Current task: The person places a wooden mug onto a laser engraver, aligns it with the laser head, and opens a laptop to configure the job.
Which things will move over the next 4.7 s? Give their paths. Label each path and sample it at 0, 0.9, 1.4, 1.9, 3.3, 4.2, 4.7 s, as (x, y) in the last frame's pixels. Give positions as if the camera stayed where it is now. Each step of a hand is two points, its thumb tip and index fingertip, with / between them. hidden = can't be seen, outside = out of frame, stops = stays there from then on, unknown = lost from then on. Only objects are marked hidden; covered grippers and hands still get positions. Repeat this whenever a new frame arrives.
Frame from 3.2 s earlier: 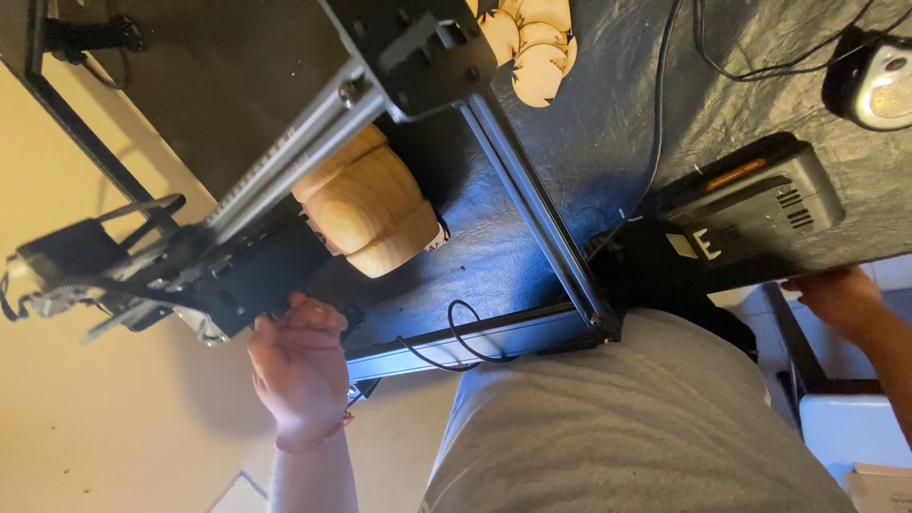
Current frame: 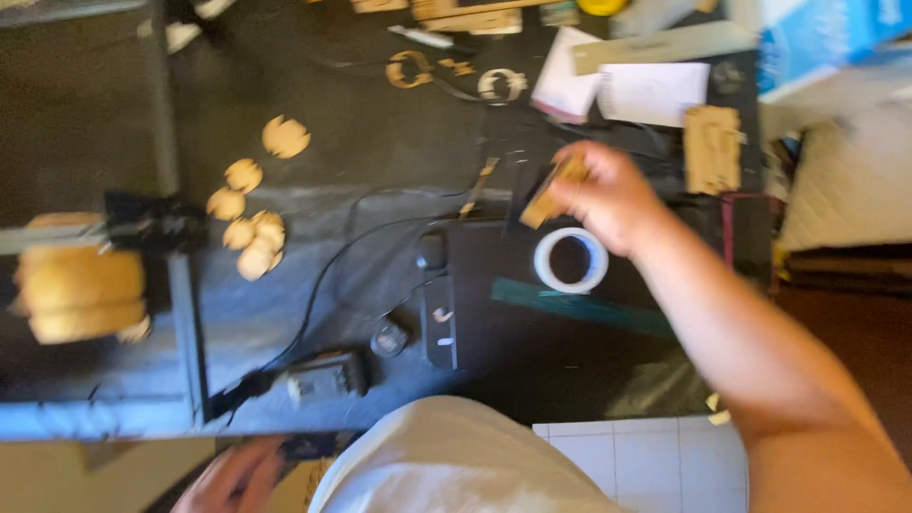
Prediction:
stack of wooden and black spacer cards: (549, 194) (341, 337) (311, 368) (345, 399) (326, 438) (316, 442) (183, 401)
left hand: (271, 463)/(281, 438) (349, 355)/(348, 346) (338, 394)/(328, 376) (362, 445)/(319, 369) (295, 435)/(297, 410) (302, 454)/(300, 419) (164, 414)/(123, 403)
right hand: (555, 190)/(558, 162) (395, 298)/(392, 272) (306, 359)/(292, 317) (360, 382)/(338, 336) (342, 429)/(307, 377) (355, 438)/(304, 376) (227, 405)/(224, 370)

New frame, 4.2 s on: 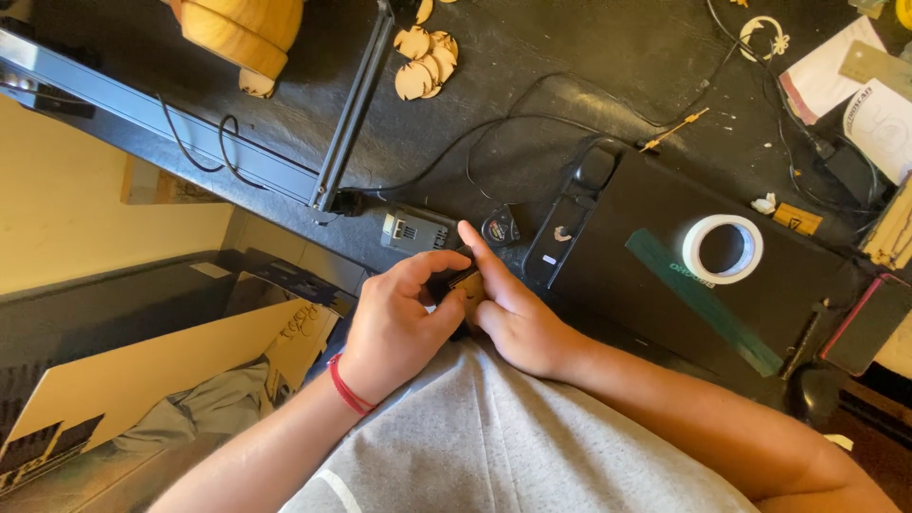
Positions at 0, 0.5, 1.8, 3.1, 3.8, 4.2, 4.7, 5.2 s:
stack of wooden and black spacer cards: (460, 289) (359, 184) outside outside stops
left hand: (452, 293)/(460, 260) (338, 186)/(307, 153) outside outside outside outside outside outside
right hand: (488, 304)/(470, 222) (397, 210)/(402, 175) outside outside outside stops

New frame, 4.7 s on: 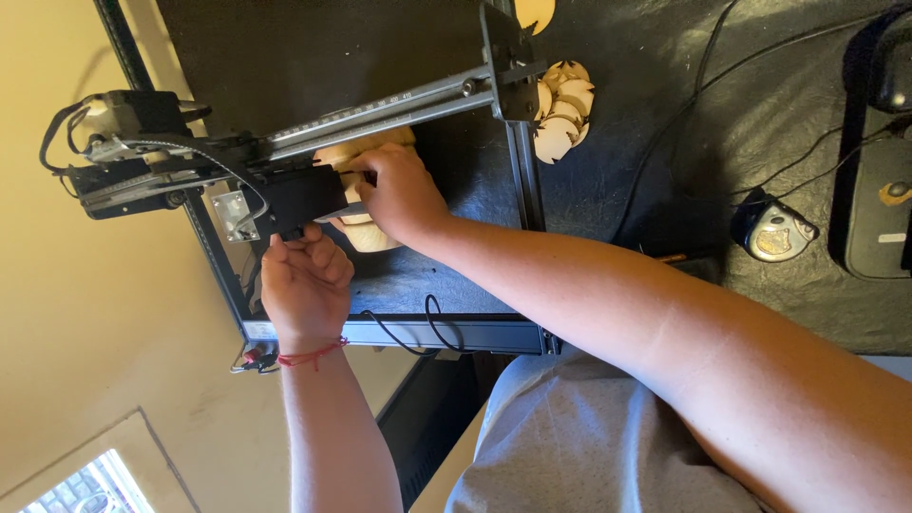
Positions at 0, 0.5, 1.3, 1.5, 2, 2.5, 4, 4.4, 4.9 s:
stack of wooden and black spacer cards: (352, 194) (351, 194) (353, 191) (355, 191) (353, 192) (354, 193) (353, 193) (355, 207) (423, 337)
left hand: (280, 242)/(315, 238) (281, 241)/(311, 243) (286, 240)/(321, 235) (282, 241)/(314, 238) (275, 245)/(320, 238) (282, 243)/(316, 238) (297, 239)/(319, 238) stops
right hand: (351, 184)/(345, 165) (355, 184)/(347, 166) (354, 182)/(345, 165) (356, 183)/(348, 164) (355, 183)/(349, 165) (358, 182)/(350, 166) (359, 184)/(351, 167) (363, 197)/(355, 186) (442, 314)/(436, 312)

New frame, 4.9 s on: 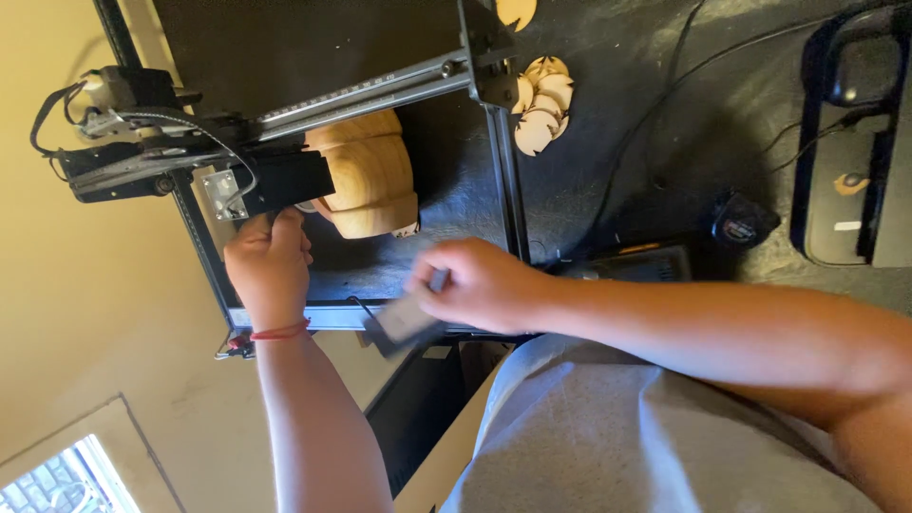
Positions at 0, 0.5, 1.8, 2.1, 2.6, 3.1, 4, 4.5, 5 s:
wooden barrel mug: (365, 174) (365, 174) (365, 174) (365, 174) (365, 174) (365, 174) (347, 172) (384, 168) (400, 166)
laser head module: (271, 184) (280, 186) (263, 217) stops
stack of wooden and black spacer cards: (405, 321) (766, 260) outside outside outside outside hidden hidden hidden
left hand: (280, 218)/(306, 237) (281, 208)/(285, 237) (472, 458)/(464, 446) (479, 480)/(471, 457) (393, 422)/(390, 405) (263, 301)/(271, 292) (311, 225)/(314, 173) (298, 224)/(301, 199) (332, 233)/(317, 176)
right hand: (421, 296)/(416, 295) (883, 277)/(876, 248) outside outside (751, 301)/(732, 292) (425, 313)/(407, 316) (344, 227)/(323, 186) (438, 231)/(449, 195) (452, 204)/(472, 177)

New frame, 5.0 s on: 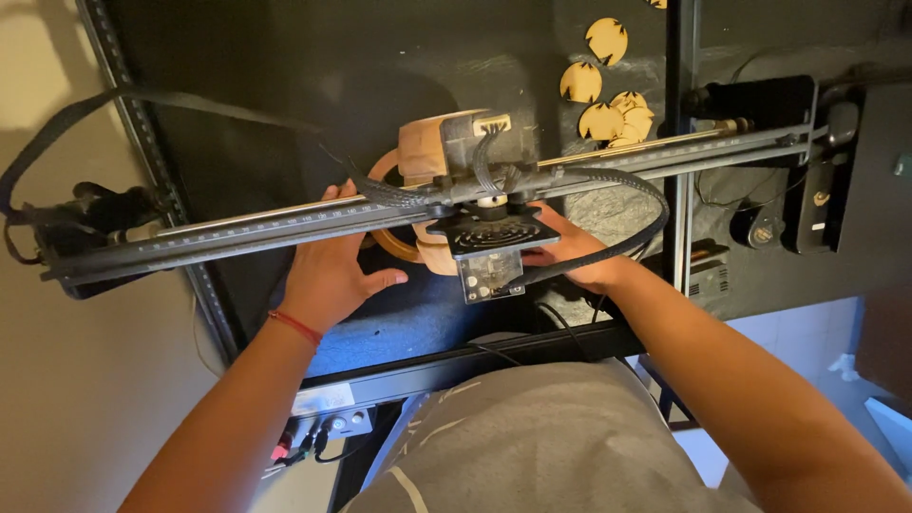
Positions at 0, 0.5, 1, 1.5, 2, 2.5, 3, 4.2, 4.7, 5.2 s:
laser head module: (490, 266) (490, 266) (490, 266) (490, 266) (490, 266) (490, 266) (490, 266) (490, 266) (486, 273) (472, 273)
right hand: (540, 231)/(530, 203) (553, 229)/(534, 236) (536, 251)/(533, 230) (529, 248)/(517, 244) (508, 266)/(500, 253) (523, 274)/(539, 231) (528, 269)/(526, 240) (551, 229)/(537, 217) (557, 292)/(540, 263) (550, 296)/(525, 265)

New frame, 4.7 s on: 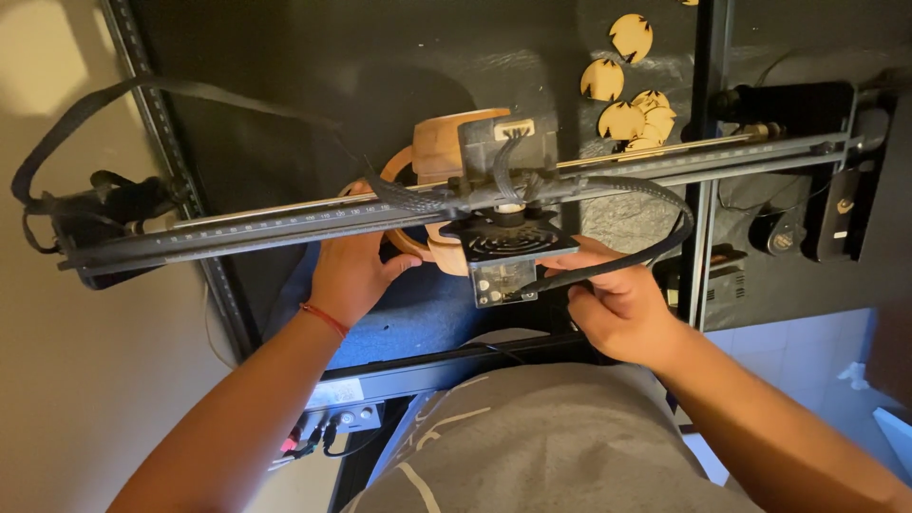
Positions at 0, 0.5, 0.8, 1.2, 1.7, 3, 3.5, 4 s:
laser head module: (504, 272) (490, 273) (487, 274) (487, 274) (534, 267) (587, 257) (556, 265) (496, 272)
right hand: (573, 293)/(558, 264) (566, 297)/(543, 265) (569, 305)/(533, 288) (423, 435)/(383, 308) (504, 405)/(453, 296) (697, 319)/(705, 297) (659, 327)/(678, 303) (621, 333)/(627, 307)

